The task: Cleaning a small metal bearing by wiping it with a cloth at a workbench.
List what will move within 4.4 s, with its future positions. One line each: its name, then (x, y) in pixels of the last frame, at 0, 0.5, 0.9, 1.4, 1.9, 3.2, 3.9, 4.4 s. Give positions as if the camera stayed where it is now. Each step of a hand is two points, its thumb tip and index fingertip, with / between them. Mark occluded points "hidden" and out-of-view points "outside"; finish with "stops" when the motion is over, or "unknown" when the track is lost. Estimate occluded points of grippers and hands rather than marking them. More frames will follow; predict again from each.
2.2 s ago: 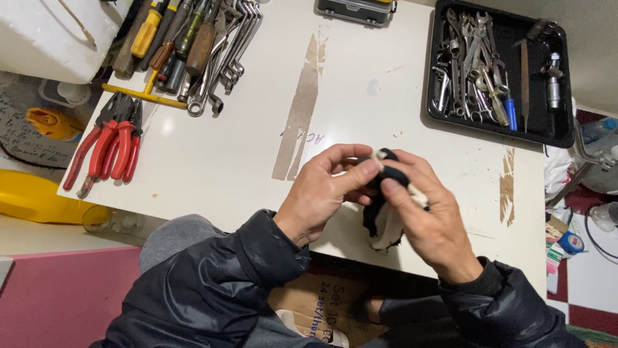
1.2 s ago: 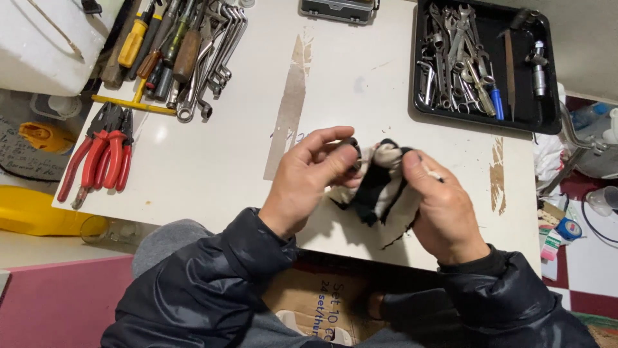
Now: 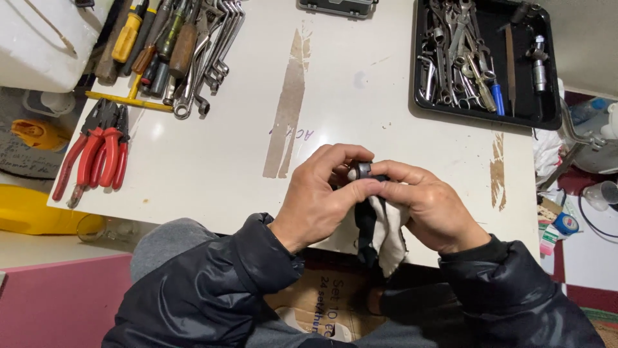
small metal bearing: (360, 172) (356, 172) (362, 172) (353, 160) (354, 164) (363, 163) (364, 177) (360, 178)
black and white cloth: (380, 218) (379, 180) (381, 191) (379, 176) (372, 184) (385, 174) (387, 186) (381, 187)
left hand: (382, 183)/(369, 154) (358, 147)/(363, 169) (371, 168)/(358, 166) (348, 152)/(353, 137) (344, 141)/(358, 166) (355, 152)/(363, 164) (357, 155)/(382, 173) (358, 152)/(378, 178)
right hand: (373, 183)/(358, 171) (372, 185)/(363, 167) (379, 185)/(371, 171) (392, 157)/(392, 137) (377, 170)/(372, 148) (394, 167)/(387, 145) (384, 176)/(383, 159) (376, 180)/(374, 170)

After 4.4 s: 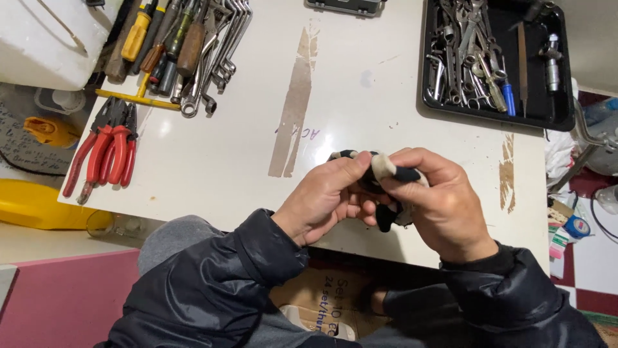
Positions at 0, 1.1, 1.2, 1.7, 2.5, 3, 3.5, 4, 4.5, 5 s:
black and white cloth: (390, 188) (396, 183) (394, 185) (389, 188) (389, 183) (399, 181) (401, 180) (394, 189) (393, 190) (389, 188)
left hand: (367, 152)/(388, 178) (373, 155)/(382, 178) (379, 168)/(376, 177) (372, 162)/(385, 182) (359, 145)/(380, 169) (371, 159)/(379, 179) (365, 155)/(387, 175) (371, 160)/(387, 181) (367, 158)/(389, 178) (367, 157)/(390, 183)
right hand: (385, 181)/(383, 170) (389, 170)/(391, 154) (388, 170)/(389, 155) (382, 172)/(377, 164) (392, 183)/(385, 164) (410, 165)/(410, 147) (407, 159)/(406, 142) (389, 169)/(385, 154) (390, 173)/(388, 157) (379, 178)/(379, 169)

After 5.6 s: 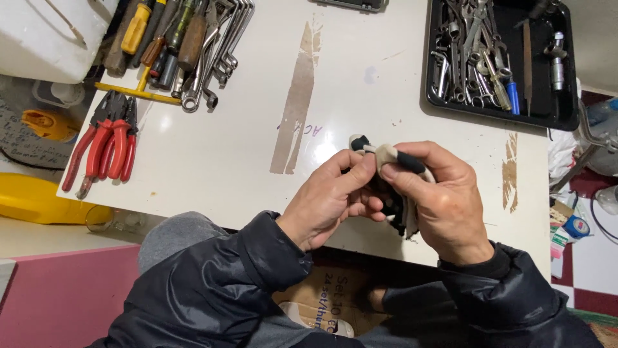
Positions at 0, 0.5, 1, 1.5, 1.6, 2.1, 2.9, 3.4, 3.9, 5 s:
small metal bearing: (376, 182) (375, 179) (374, 178) (379, 180) (379, 181) (365, 167) (369, 162) (363, 167) hidden (381, 174)
black and white cloth: (396, 186) (393, 176) (395, 188) (403, 191) (404, 190) (385, 179) (393, 182) (379, 179) (378, 172) (397, 168)
left hand: (373, 157)/(374, 173) (371, 161)/(383, 150) (372, 162)/(381, 152) (380, 177)/(383, 159) (379, 180)/(379, 160) (358, 171)/(372, 144) (358, 150)/(370, 148) (359, 149)/(375, 145) (355, 145)/(377, 150) (370, 152)/(387, 159)
right hand: (389, 171)/(392, 153) (385, 171)/(391, 155) (385, 167)/(390, 151) (398, 163)/(397, 153) (395, 161)/(394, 152) (392, 174)/(385, 152) (389, 162)/(386, 145) (387, 183)/(376, 152) (385, 178)/(379, 142) (400, 138)/(401, 113)

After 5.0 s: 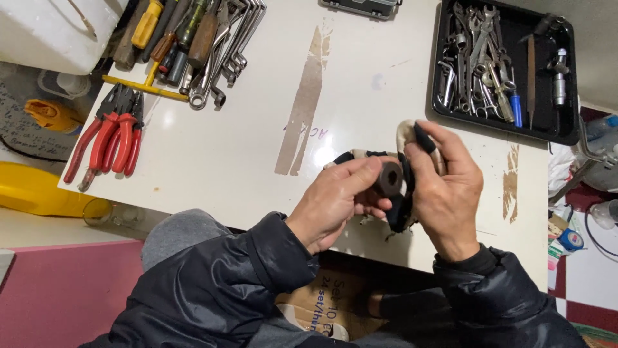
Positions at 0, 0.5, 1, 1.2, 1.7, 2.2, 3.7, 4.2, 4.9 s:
small metal bearing: (389, 179) (365, 159) hidden hidden hidden (381, 180) (367, 159) (382, 163) (386, 168)
black and white cloth: (406, 174) (382, 166) (369, 159) (377, 158) (376, 159) (394, 155) (385, 163) (415, 165) (409, 163)
left hand: (379, 157)/(395, 165) (353, 140)/(370, 150) (361, 149)/(370, 155) (365, 148)/(376, 160) (363, 153)/(373, 167) (373, 164)/(384, 171) (364, 159)/(375, 137) (369, 162)/(382, 142) (374, 165)/(390, 148)
right hand: (409, 144)/(412, 120) (366, 193)/(366, 176) (370, 163)/(378, 144) (378, 159)/(385, 146) (381, 165)/(387, 157) (406, 136)/(405, 126) (390, 178)/(390, 154) (413, 155)/(423, 128) (412, 149)/(420, 146)

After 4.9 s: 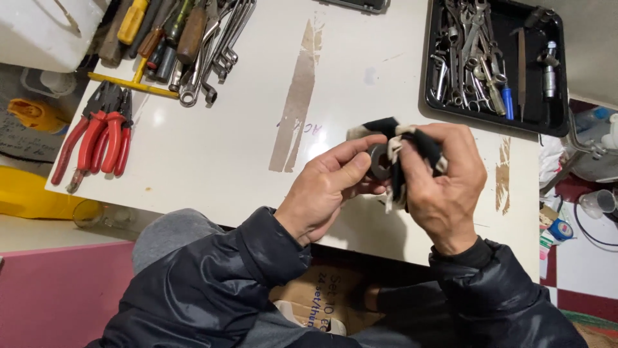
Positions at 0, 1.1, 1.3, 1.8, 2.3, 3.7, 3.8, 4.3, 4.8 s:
small metal bearing: (380, 161) hidden hidden (365, 159) (369, 162) hidden hidden (372, 167) hidden
black and white cloth: (404, 157) (379, 173) (378, 178) (397, 172) (401, 175) (390, 188) (396, 191) (406, 175) (388, 188)
left hand: (369, 159)/(384, 142) (363, 147)/(369, 179) (361, 146)/(380, 165) (361, 143)/(367, 158) (365, 142)/(372, 151) (371, 160)/(379, 163) (375, 166)/(386, 172) (366, 157)/(376, 148) (368, 160)/(359, 168)
right hand: (407, 142)/(415, 139) (364, 180)/(367, 164) (365, 193)/(367, 177) (415, 167)/(408, 144) (407, 173)/(400, 151) (379, 185)/(382, 154) (383, 185)/(388, 159) (411, 164)/(401, 141) (375, 189)/(378, 157)

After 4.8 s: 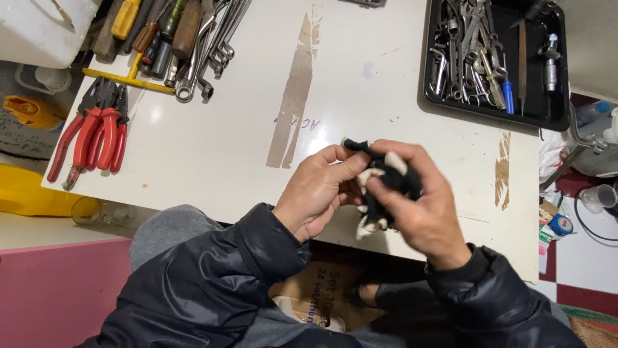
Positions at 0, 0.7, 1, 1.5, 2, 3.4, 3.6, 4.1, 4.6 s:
black and white cloth: (384, 184) (392, 184) (384, 187) (393, 191) (390, 185) (407, 181) (401, 177) (385, 190) (391, 192)
left hand: (364, 155)/(356, 163) (368, 157)/(370, 163) (367, 159)/(369, 166) (377, 171)/(360, 174) (369, 158)/(367, 169) (366, 156)/(373, 153) (369, 156)/(377, 153) (370, 152)/(378, 150) (387, 176)/(384, 155)
right hand: (371, 185)/(374, 152) (377, 170)/(380, 149) (370, 188)/(375, 157) (373, 188)/(378, 164) (365, 192)/(382, 157) (398, 161)/(394, 135) (390, 167)/(404, 142) (375, 185)/(374, 165) (382, 187)/(385, 177)

